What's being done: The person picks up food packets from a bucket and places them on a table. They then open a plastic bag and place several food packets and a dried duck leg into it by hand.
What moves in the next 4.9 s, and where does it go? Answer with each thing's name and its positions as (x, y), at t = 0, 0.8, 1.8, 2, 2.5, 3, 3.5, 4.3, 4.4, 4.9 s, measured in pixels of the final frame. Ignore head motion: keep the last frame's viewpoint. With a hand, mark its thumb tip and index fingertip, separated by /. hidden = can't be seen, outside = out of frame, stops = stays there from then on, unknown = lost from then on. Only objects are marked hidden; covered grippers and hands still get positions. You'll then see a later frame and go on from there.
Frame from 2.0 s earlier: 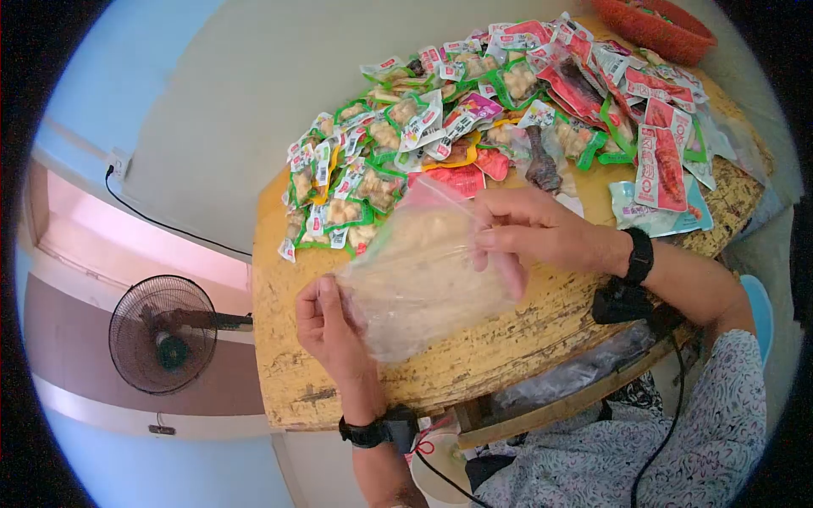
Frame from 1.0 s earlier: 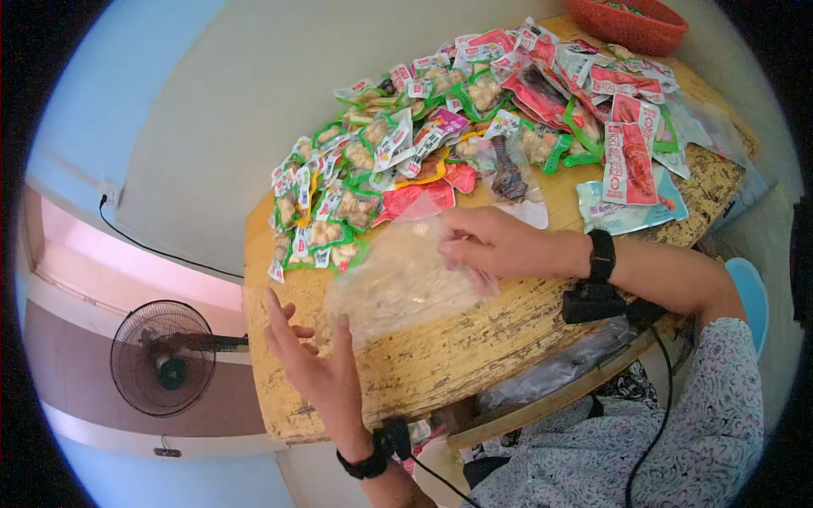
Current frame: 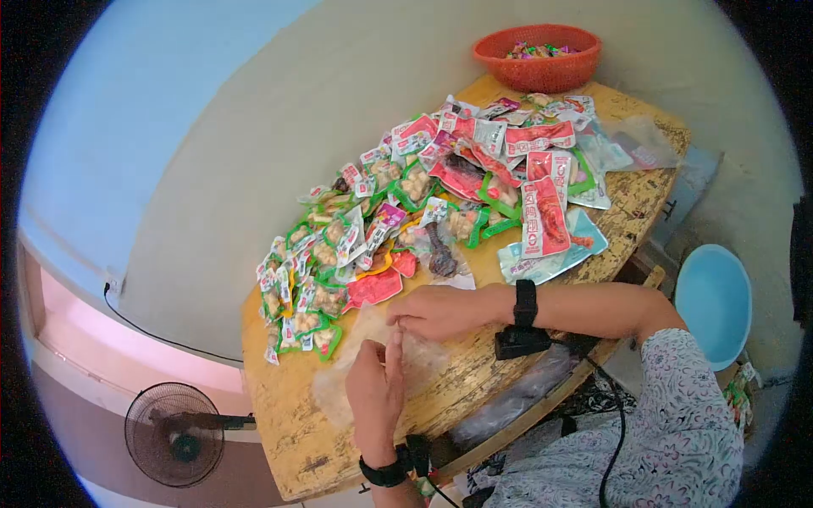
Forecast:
clear plastic zip bag: (379, 366) (366, 365) (373, 378) (383, 376) (405, 367) (402, 367) (384, 375) (399, 360) (397, 359) (402, 353)
duck leg in clear packet: (465, 168) (451, 171) (492, 314) (493, 316) (494, 320) (525, 296) (497, 347) (519, 313) (525, 308) (519, 327)
left hand: (401, 338)/(386, 361) (434, 344)/(394, 359) (399, 398)/(392, 394) (402, 402)/(390, 392) (465, 416)/(437, 399) (451, 407)/(444, 408) (435, 391)/(436, 393) (462, 387)/(452, 383) stops
right hand: (398, 327)/(391, 324) (445, 166)/(448, 160) (471, 295)/(467, 287) (489, 305)/(476, 274) (547, 362)/(515, 329) (571, 294)/(566, 279) (538, 333)/(538, 320) (563, 308)/(561, 297) (571, 301)/(569, 290) (561, 316)/(562, 304)

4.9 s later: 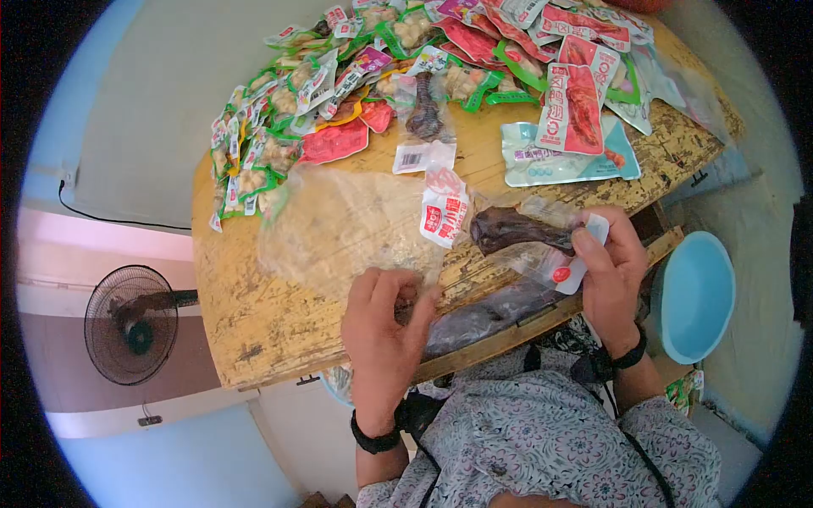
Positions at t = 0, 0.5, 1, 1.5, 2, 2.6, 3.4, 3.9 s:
clear plastic zip bag: (349, 231) (351, 230) (342, 224) (350, 227) (358, 223) (355, 242) (272, 332) (280, 352)
duck leg in clear packet: (511, 230) (518, 229) (493, 260) (508, 247) (526, 237) (466, 271) (301, 326) (282, 353)
left hand: (422, 284)/(415, 286) (426, 291)/(417, 291) (407, 286)/(401, 287) (429, 289)/(420, 265) (420, 281)/(414, 286) (408, 291)/(404, 294) (343, 338)/(342, 337) (318, 400)/(290, 361)
right hand: (575, 237)/(578, 222) (586, 235)/(586, 219) (559, 257)/(560, 245) (565, 250)/(568, 238) (591, 245)/(593, 232) (523, 262)/(523, 226) (361, 318)/(336, 286) (335, 310)/(315, 294)

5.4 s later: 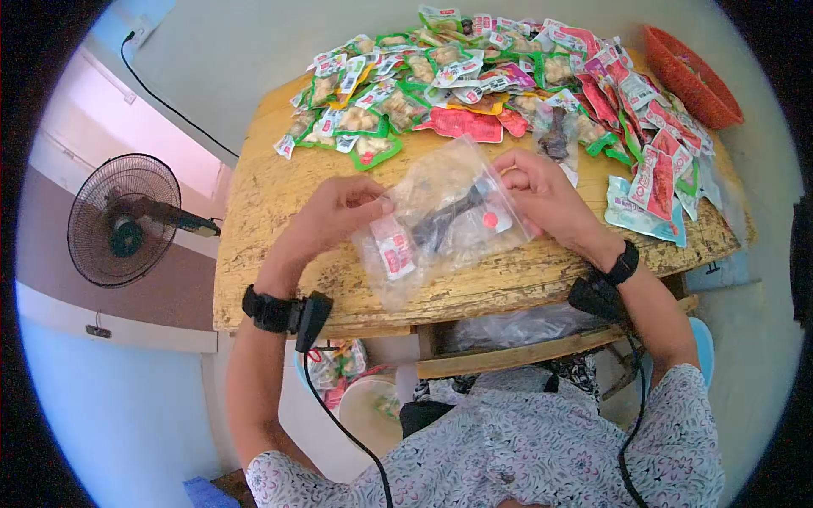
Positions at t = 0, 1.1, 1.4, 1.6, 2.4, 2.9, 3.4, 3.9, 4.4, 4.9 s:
clear plastic zip bag: (442, 222) (444, 240) (438, 240) (438, 240) (426, 234) (419, 235) (414, 234) (420, 232) (419, 232) (416, 242)
duck leg in clear packet: (440, 225) (422, 260) (422, 260) (422, 260) (411, 263) (406, 264) stops
duck leg in clear packet: (555, 140) (555, 140) (555, 140) (556, 151) (554, 157) (536, 196) (558, 194) (552, 217) (453, 214) (434, 215)
left hand: (384, 202)/(383, 199) (374, 200)/(378, 188) (346, 189)/(339, 165) (381, 214)/(370, 168) (529, 269)/(500, 243) (524, 250)/(482, 233) (507, 241)/(485, 242) (501, 237)/(490, 243) (505, 241)/(491, 241) (475, 259)/(470, 253)
right hand: (504, 200)/(489, 184) (581, 144)/(580, 135) (565, 139)/(539, 87) (568, 158)/(534, 90) (589, 173)/(574, 137) (578, 221)/(564, 165) (601, 197)/(602, 191) (597, 204)/(597, 196) (501, 193)/(495, 181) (496, 229)/(471, 156)

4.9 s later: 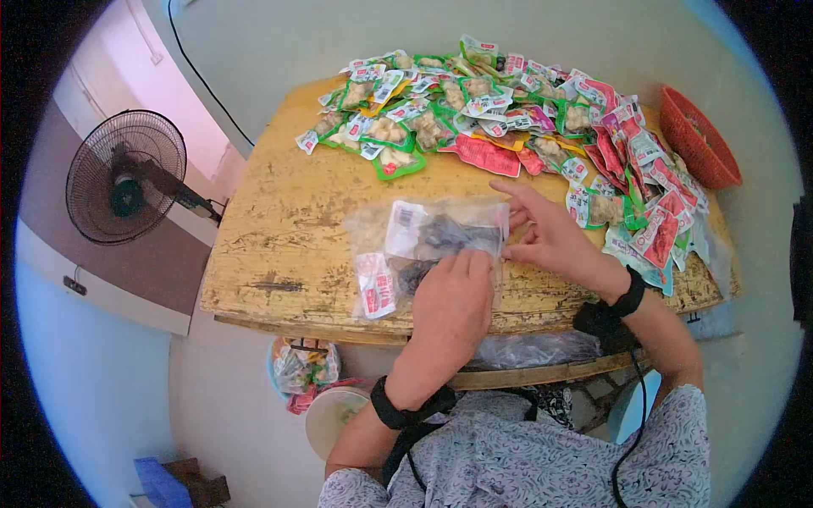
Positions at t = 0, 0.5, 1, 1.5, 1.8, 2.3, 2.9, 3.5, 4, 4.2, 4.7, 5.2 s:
duck leg in clear packet: (412, 277) (415, 279) (429, 280) (433, 273) (433, 273) (433, 273) (433, 273) (433, 273) (433, 273) (433, 273) (433, 273) (418, 271)
duck leg in clear packet: (448, 234) (420, 239) (421, 230) (421, 225) stops
duck leg in clear packet: hidden hidden (511, 51) (511, 51) (500, 57) (494, 61) (538, 80) (498, 286) (584, 324) (579, 340) (611, 250) (584, 250)
left hand: (486, 279)/(482, 272) (492, 293)/(489, 275) (484, 294)/(458, 236) (483, 293)/(461, 235) (478, 291)/(460, 222) (474, 291)/(459, 222) (475, 297)/(457, 235) (475, 312)/(460, 272) (540, 354)/(530, 328) (544, 367)/(536, 341) (512, 302)/(496, 276) (536, 288)/(509, 272)
right hand: (507, 255)/(495, 184) (481, 223)/(475, 176) (505, 217)/(488, 190) (534, 84)/(530, 81) (510, 64)/(504, 56) (502, 72)/(495, 60) (543, 104)/(546, 88) (524, 341)/(520, 279) (610, 315)/(599, 257) (591, 319)/(582, 296) (640, 251)/(640, 234) (605, 265)/(607, 244)

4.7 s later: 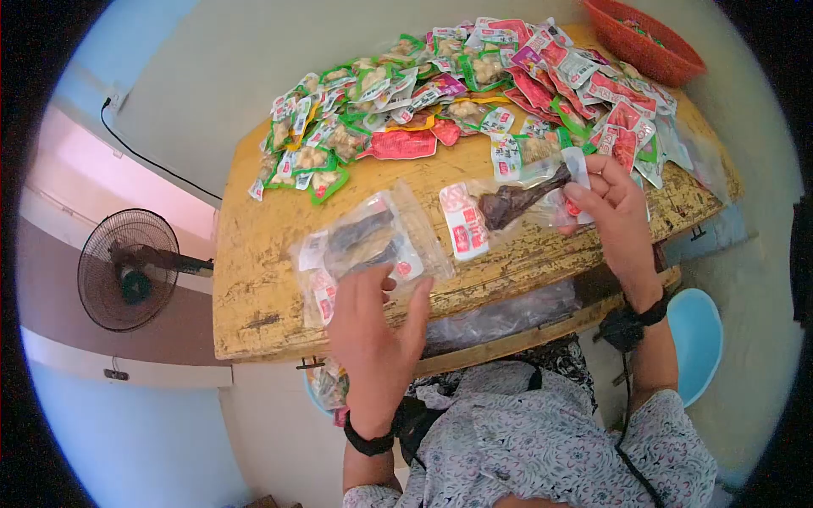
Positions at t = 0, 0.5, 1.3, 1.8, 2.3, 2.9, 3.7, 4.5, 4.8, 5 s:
duck leg in clear packet: (513, 203) (478, 215) (412, 261) (349, 293) (337, 286) (350, 276) (353, 270) (349, 284) stops
duck leg in clear packet: hidden hidden hidden hidden hidden hidden (557, 23) (619, 48) (586, 122) (555, 216)
left hand: (423, 288)/(393, 270) (456, 264)/(419, 258) (435, 269)/(427, 268) (422, 283)/(415, 278) (419, 285)/(414, 278) (420, 285)/(416, 279) (424, 285)/(417, 280) (419, 286)/(414, 288) (426, 289)/(420, 281) (434, 290)/(418, 270)
right hand: (570, 187)/(568, 168) (531, 217)/(529, 192) (475, 246)/(470, 227) (440, 262)/(446, 261) (427, 244)/(434, 251) (575, 28)/(576, 27) (559, 33)/(565, 31) (641, 50)/(648, 44) (625, 117)/(629, 84) (595, 198)/(597, 173)

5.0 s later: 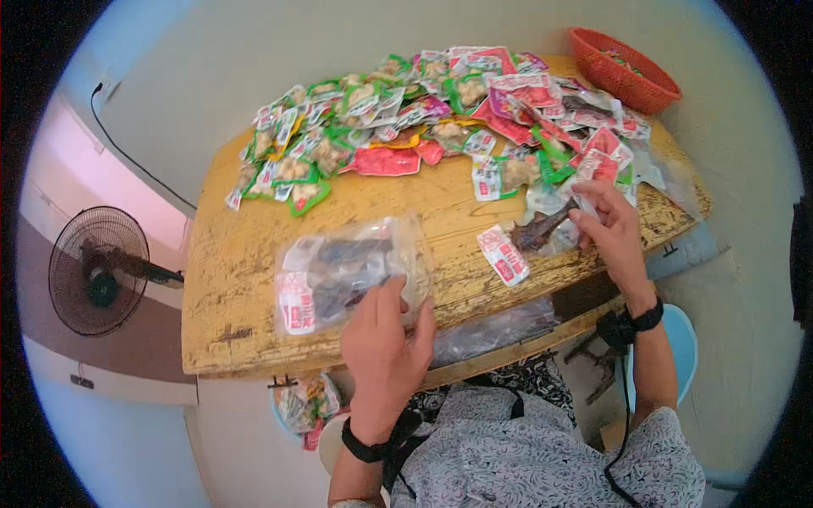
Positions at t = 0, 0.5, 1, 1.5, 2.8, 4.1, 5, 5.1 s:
clear plastic zip bag: (353, 273) (345, 274) (336, 276) (335, 278) (370, 271) (300, 151) (346, 144) (327, 136)
duck leg in clear packet: (343, 250) (338, 251) (320, 254) hidden hidden hidden hidden hidden
duck leg in clear packet: (338, 295) (334, 294) (324, 294) (326, 298) (358, 299) (350, 182) (384, 169) (373, 156)
duck leg in clear packet: (536, 232) (481, 250) (421, 254) (337, 258) (338, 256) (301, 200) (343, 179) (327, 173)
left hand: (419, 303)/(405, 282) (409, 293)/(398, 290) (404, 290)/(396, 283) (411, 285)/(405, 279) (395, 226)/(408, 193) (309, 197)/(293, 165) (343, 175)/(329, 149) (333, 168)/(317, 144)
right hand: (575, 215)/(577, 191) (541, 237)/(543, 221) (486, 243)/(483, 225) (401, 254)/(406, 211) (430, 290)/(434, 204) (328, 61)/(327, 41) (388, 116)/(388, 117) (383, 110)/(383, 110)

